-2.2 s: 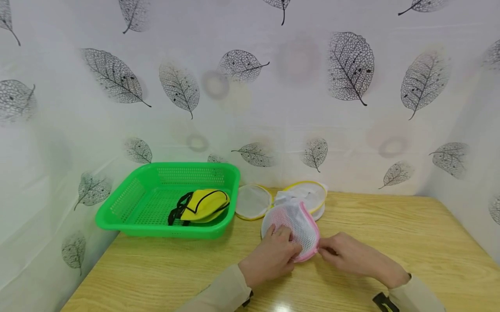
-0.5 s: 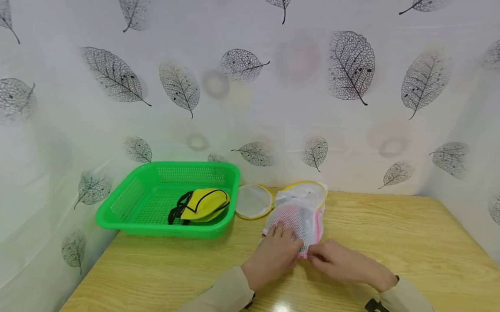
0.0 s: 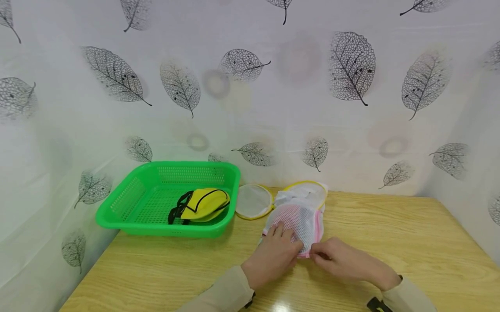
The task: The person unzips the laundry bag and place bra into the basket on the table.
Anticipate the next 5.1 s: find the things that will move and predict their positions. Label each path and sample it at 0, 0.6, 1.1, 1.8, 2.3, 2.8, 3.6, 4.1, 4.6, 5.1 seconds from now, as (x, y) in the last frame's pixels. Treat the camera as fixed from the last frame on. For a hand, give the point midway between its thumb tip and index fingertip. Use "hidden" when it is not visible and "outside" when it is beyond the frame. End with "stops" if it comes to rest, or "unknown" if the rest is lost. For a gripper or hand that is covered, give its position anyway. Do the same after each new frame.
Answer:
right hand: (312, 261) (314, 260) (315, 259) (317, 256) (322, 255) (321, 259) (309, 263) (310, 262) (313, 262) (315, 260)

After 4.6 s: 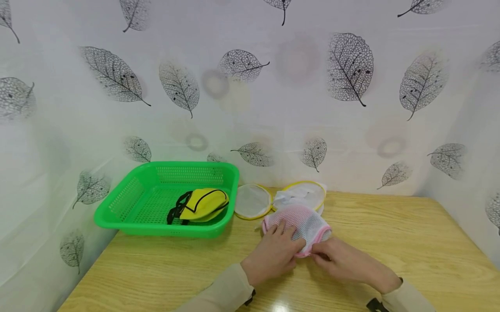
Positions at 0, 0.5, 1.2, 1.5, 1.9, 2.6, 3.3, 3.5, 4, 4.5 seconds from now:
left hand: (295, 254) (294, 256) (295, 256) (295, 256) (295, 258) (295, 259) (305, 251) stops
right hand: (312, 262) (314, 260) (321, 259) (323, 258) (323, 256) (325, 252) (318, 252) (319, 252) (322, 249) (322, 248)

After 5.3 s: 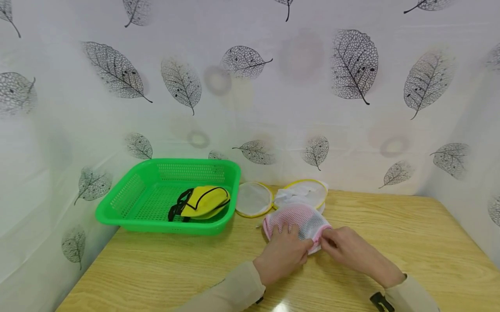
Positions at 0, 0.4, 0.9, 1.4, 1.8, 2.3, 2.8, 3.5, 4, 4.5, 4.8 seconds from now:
left hand: (308, 249) (308, 250) (307, 249) (307, 250) (303, 246) (297, 240) stops
right hand: (324, 245) (326, 245) (328, 242) (328, 240) (331, 234) (332, 230) (334, 230) (336, 230) (340, 231) (340, 233) (341, 235)

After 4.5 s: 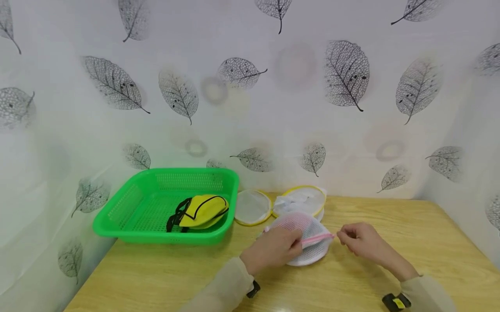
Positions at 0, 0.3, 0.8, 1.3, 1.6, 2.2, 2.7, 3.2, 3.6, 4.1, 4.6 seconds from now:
white mesh laundry bag with pink trim: (302, 238) (303, 239) (302, 238) (303, 239) (304, 246) (310, 246) (306, 242) (304, 246) stops
red bra with black straps: hidden hidden hidden hidden hidden (319, 252) (314, 244) (311, 252) stops
left hand: (297, 248) (297, 248) (296, 247) (298, 247) (302, 230) (305, 224) (275, 224) (277, 241) (280, 235) stops
right hand: (340, 240) (340, 242) (342, 242) (340, 239) (336, 225) (321, 235) (339, 231) (309, 248) (303, 241) (299, 231) (298, 233)

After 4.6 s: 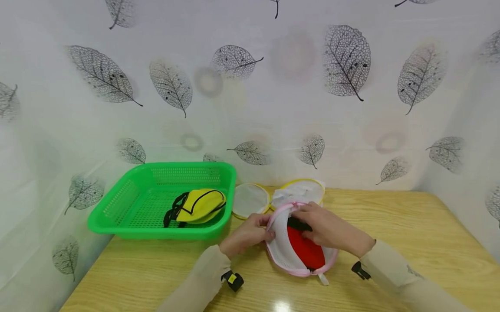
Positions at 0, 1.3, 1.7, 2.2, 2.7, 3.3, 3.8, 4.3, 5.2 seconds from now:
white mesh laundry bag with pink trim: (300, 240) (300, 244) (303, 244) (317, 246) (341, 235) (373, 229) (375, 224) stops
red bra with black straps: (306, 244) (311, 248) (314, 244) (324, 240) (350, 232) (385, 222) (388, 216) (385, 208) (357, 190)
left hand: (277, 231) (274, 230) (277, 229) (288, 230) (278, 228) (200, 234) (181, 235) stops
right hand: (297, 227) (307, 233) (318, 228) (336, 223) (363, 221) (409, 217) (413, 213) (413, 207) (382, 188)

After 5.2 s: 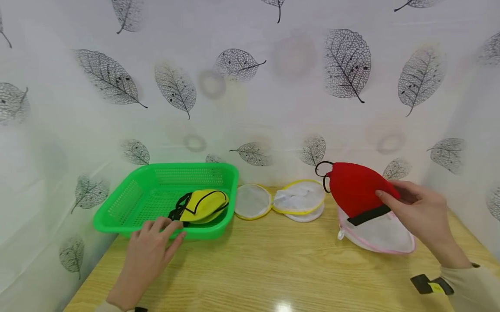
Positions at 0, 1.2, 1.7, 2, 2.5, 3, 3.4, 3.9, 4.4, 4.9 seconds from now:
red bra with black straps: (359, 191) (297, 192) (263, 182) (243, 178) (216, 185) (206, 203) (198, 207) (200, 201) stops
right hand: (383, 189) (313, 185) (280, 177) (260, 171) (231, 175) (214, 195) (208, 203) (215, 192) (210, 204) (246, 204)

